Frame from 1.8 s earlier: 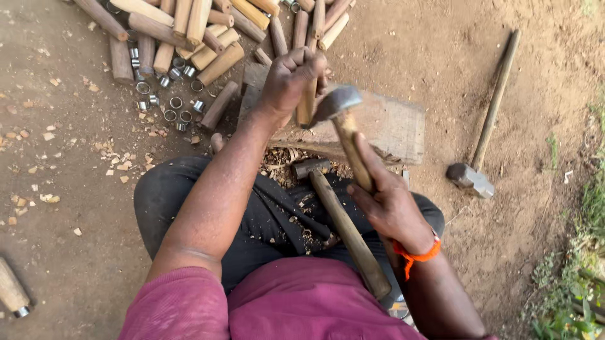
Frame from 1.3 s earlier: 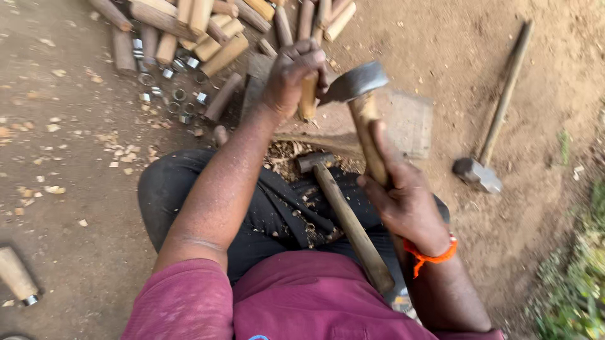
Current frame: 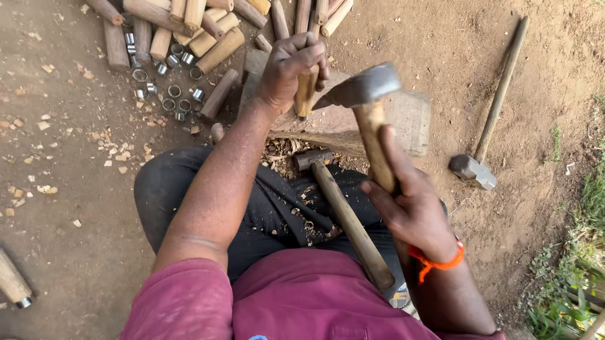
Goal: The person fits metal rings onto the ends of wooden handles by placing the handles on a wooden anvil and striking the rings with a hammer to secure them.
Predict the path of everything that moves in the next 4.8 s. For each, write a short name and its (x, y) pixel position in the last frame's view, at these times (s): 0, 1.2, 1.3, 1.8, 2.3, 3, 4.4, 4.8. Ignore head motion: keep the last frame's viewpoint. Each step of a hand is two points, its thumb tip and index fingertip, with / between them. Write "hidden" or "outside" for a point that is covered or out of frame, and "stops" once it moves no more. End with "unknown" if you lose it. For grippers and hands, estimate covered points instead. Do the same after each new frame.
adze with long wooden handle: (382, 175) (375, 174) (385, 178) (360, 170) (402, 184) (368, 174) (358, 172) (359, 169)
right hand: (361, 185)/(379, 128) (356, 188)/(377, 131) (359, 187)/(385, 128) (351, 187)/(364, 133) (379, 193)/(409, 139) (355, 184)/(369, 129) (352, 183)/(365, 125) (351, 187)/(363, 133)

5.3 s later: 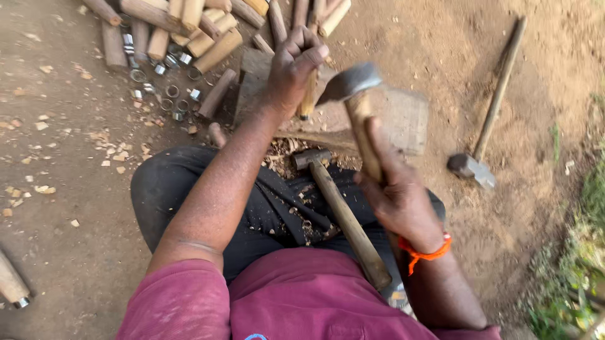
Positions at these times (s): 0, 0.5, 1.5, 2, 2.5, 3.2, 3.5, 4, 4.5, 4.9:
adze with long wooden handle: (372, 165) (392, 171) (373, 164) (384, 166) (402, 177) (381, 165) (409, 170) (414, 168) stops
light wooden handle with metal ring: (308, 90) (310, 93) (308, 89) (313, 86) (302, 90) (294, 73) (301, 87) (274, 142) (289, 142) (294, 59)
small hammer with wooden handle: (345, 217) (345, 217) (345, 217) (345, 217) (345, 217) (345, 217) (345, 217) (345, 217) (345, 217) (346, 203)
left hand: (323, 55)/(313, 60) (329, 56)/(314, 64) (318, 59)/(315, 62) (333, 63)/(318, 61) (315, 53)/(312, 62) (303, 30)/(304, 42) (315, 86)/(298, 70) (255, 139)/(276, 138) (310, 111)/(304, 110) (323, 62)/(309, 68)
right hand: (357, 182)/(371, 126) (371, 177)/(394, 119) (362, 178)/(381, 118) (366, 178)/(385, 118) (379, 183)/(413, 123) (369, 180)/(389, 124) (407, 169)/(423, 135) outside (351, 222)/(365, 188) (335, 195)/(336, 160)

